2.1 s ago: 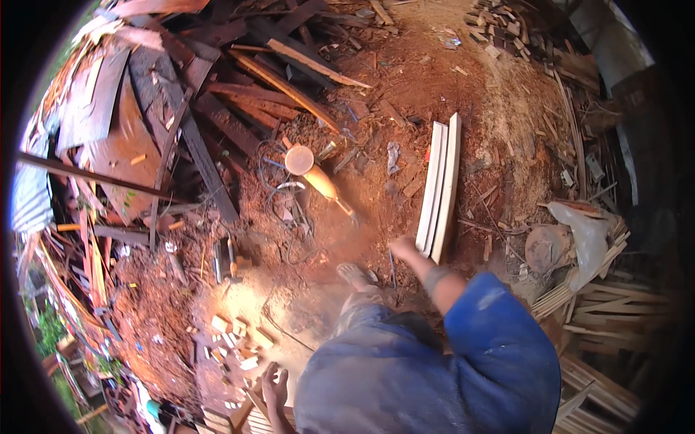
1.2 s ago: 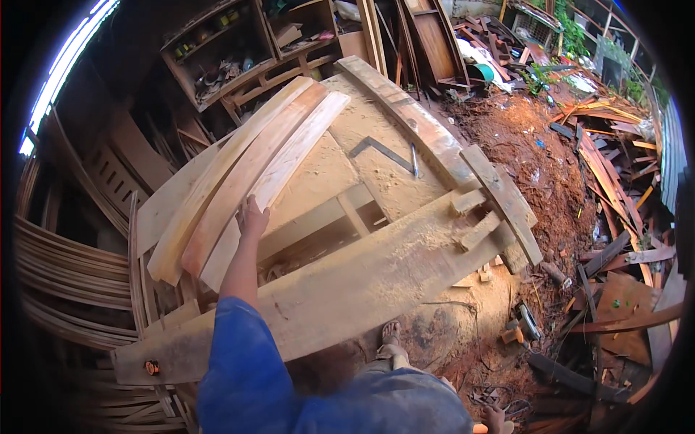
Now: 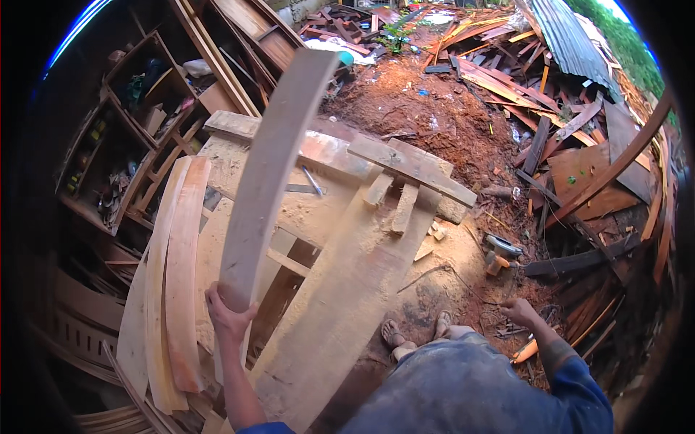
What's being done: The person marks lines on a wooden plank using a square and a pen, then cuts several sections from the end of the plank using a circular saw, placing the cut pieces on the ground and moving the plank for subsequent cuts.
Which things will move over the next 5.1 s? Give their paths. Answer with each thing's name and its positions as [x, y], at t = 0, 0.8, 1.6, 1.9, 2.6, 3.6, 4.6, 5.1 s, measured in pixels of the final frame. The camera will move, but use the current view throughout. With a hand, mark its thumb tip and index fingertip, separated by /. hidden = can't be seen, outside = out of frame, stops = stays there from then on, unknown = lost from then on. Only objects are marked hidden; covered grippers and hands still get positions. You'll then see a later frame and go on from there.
pale whitish wooden plank: [261, 190] [365, 236] [362, 180] [380, 193] [413, 172] [411, 149] [406, 138] [405, 135]
orange circular saw: [500, 254] [500, 254] [499, 257] [496, 254] [511, 162] [472, 162] stops
left hand: [254, 304]/[220, 283] [335, 314]/[303, 285] [392, 157]/[361, 139] [405, 163]/[367, 146] [398, 154]/[384, 151] [400, 154]/[385, 158] [397, 154]/[385, 160] [395, 152]/[387, 158]
right hand: [503, 310]/[504, 308] [512, 334]/[512, 334] [498, 276]/[504, 269] [498, 268]/[501, 266] [538, 156]/[533, 158] [512, 142]/[501, 145] [509, 135]/[502, 141] [508, 133]/[501, 140]

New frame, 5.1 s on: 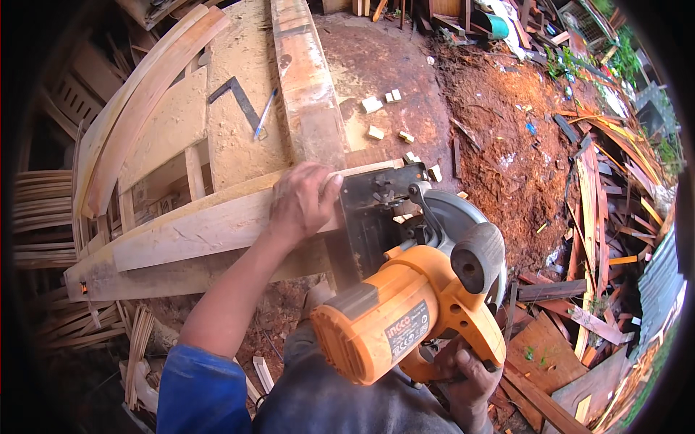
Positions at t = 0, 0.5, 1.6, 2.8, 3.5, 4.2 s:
orange circular saw: [418, 286] [419, 288] [417, 286] [415, 266] [409, 240] [406, 224]
right hand: [461, 353]/[454, 335] [460, 357]/[456, 334] [458, 354]/[456, 339] [460, 336]/[458, 314] [459, 314]/[454, 292] [458, 297]/[451, 275]

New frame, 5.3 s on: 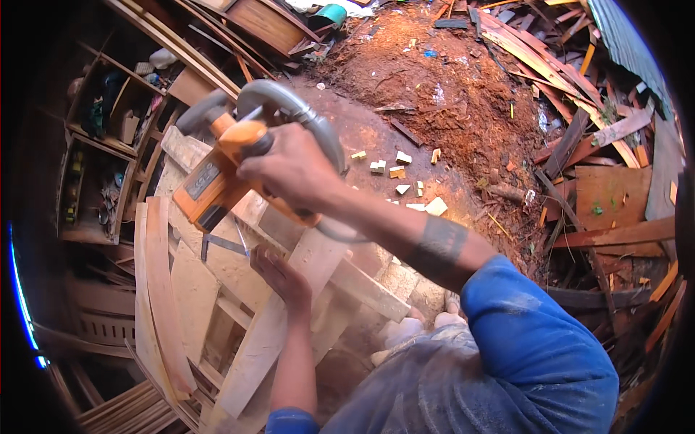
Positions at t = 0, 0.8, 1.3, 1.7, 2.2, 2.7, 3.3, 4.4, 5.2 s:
pale whitish wooden plank: [274, 320] [254, 300] [198, 417] [190, 335] [297, 294] [296, 291] [274, 309] [280, 305] [275, 296]
orange circular saw: [248, 154] [550, 299] [551, 305] [547, 304] [545, 319] [529, 316] [448, 293] [401, 253] [390, 243]
left hand: [272, 252]/[265, 243] [232, 364]/[239, 353] outside [176, 382]/[182, 362] [274, 305]/[268, 320] [271, 297]/[271, 311] [285, 263]/[280, 257] [294, 237]/[288, 247] [271, 236]/[279, 250]
right hand: [248, 170]/[256, 170] [557, 297]/[556, 296] [559, 305]/[557, 304] [557, 305]/[556, 303] [557, 320]/[556, 319] [543, 327]/[542, 319] [508, 320]/[493, 299] [463, 274]/[453, 259] [453, 262]/[451, 251]

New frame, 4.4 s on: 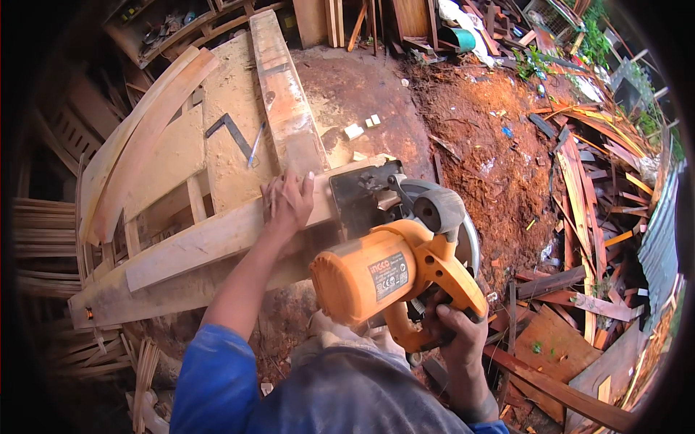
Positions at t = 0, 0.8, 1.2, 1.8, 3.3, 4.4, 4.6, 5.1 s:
pale whitish wooden plank: [252, 224] [254, 212] [254, 207] [252, 207] [249, 211] stops
orange circular saw: [404, 258] [404, 252] [400, 239] [400, 242] [398, 233] [388, 207] [387, 203] [384, 195]
left hand: [313, 176]/[298, 181] [294, 160]/[287, 177] [289, 161]/[285, 178] [289, 163]/[285, 178] stops
right hand: [442, 311]/[439, 294] [446, 296]/[444, 287] [447, 275]/[436, 263] [447, 275]/[437, 263] [446, 263]/[436, 244] [438, 232]/[428, 220] [435, 228]/[424, 215] [432, 215]/[422, 202]

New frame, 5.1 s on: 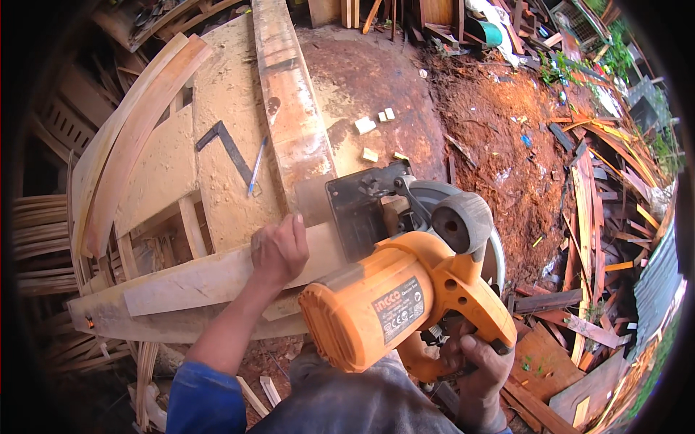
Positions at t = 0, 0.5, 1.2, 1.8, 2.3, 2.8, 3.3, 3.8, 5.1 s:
pale whitish wooden plank: [250, 269] [247, 266] [252, 294] [303, 243] [239, 204] [246, 220] [255, 236] [275, 275] outside
orange circular saw: [413, 275] [408, 264] [382, 166] [507, 347] [439, 347] [441, 324] stops
small pinkish wood offcut block: hidden hidden hidden [380, 241] [380, 241] [380, 241] [380, 241] [402, 233] hidden
left hand: [297, 218]/[294, 231] [298, 219]/[295, 234] [294, 208]/[288, 223] [279, 190]/[270, 195] [235, 184]/[228, 176] [249, 167]/[242, 164] [248, 209]/[242, 205] [274, 203]/[265, 201] outside
right hand: [467, 341]/[458, 312] [465, 329]/[463, 314] [420, 162]/[407, 177] [500, 379]/[502, 372] [438, 348]/[438, 348] [424, 340]/[428, 335] [409, 299]/[412, 294] [392, 254]/[416, 209] outside

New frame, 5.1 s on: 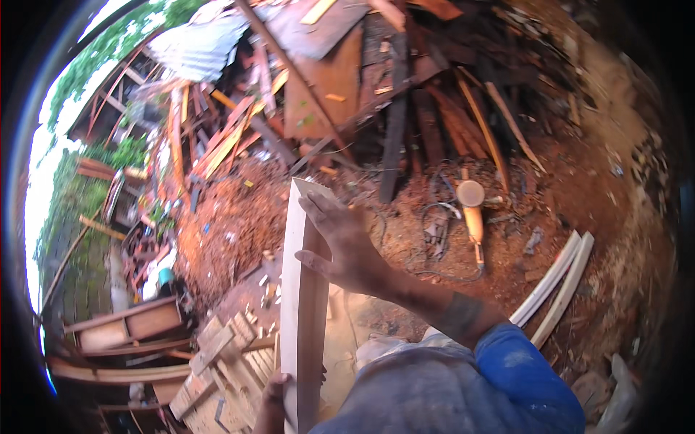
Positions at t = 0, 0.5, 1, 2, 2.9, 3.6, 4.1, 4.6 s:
pale whitish wooden plank: [304, 315] [550, 229] [608, 260] [547, 275] hidden hidden hidden hidden
pinkish-brown wooden plank: hidden hidden hidden hidden outside outside [261, 421] [261, 408]
left hand: [288, 377]/[315, 362] [497, 278]/[486, 235] [495, 236]/[489, 228] [301, 383]/[295, 375] outside outside outside outside
right hand: [303, 251]/[307, 198] [455, 288]/[483, 245] [575, 288]/[597, 284] [420, 301]/[427, 281] [392, 284]/[391, 282] [346, 294]/[350, 286] [280, 321]/[280, 311] [383, 297]/[388, 289]

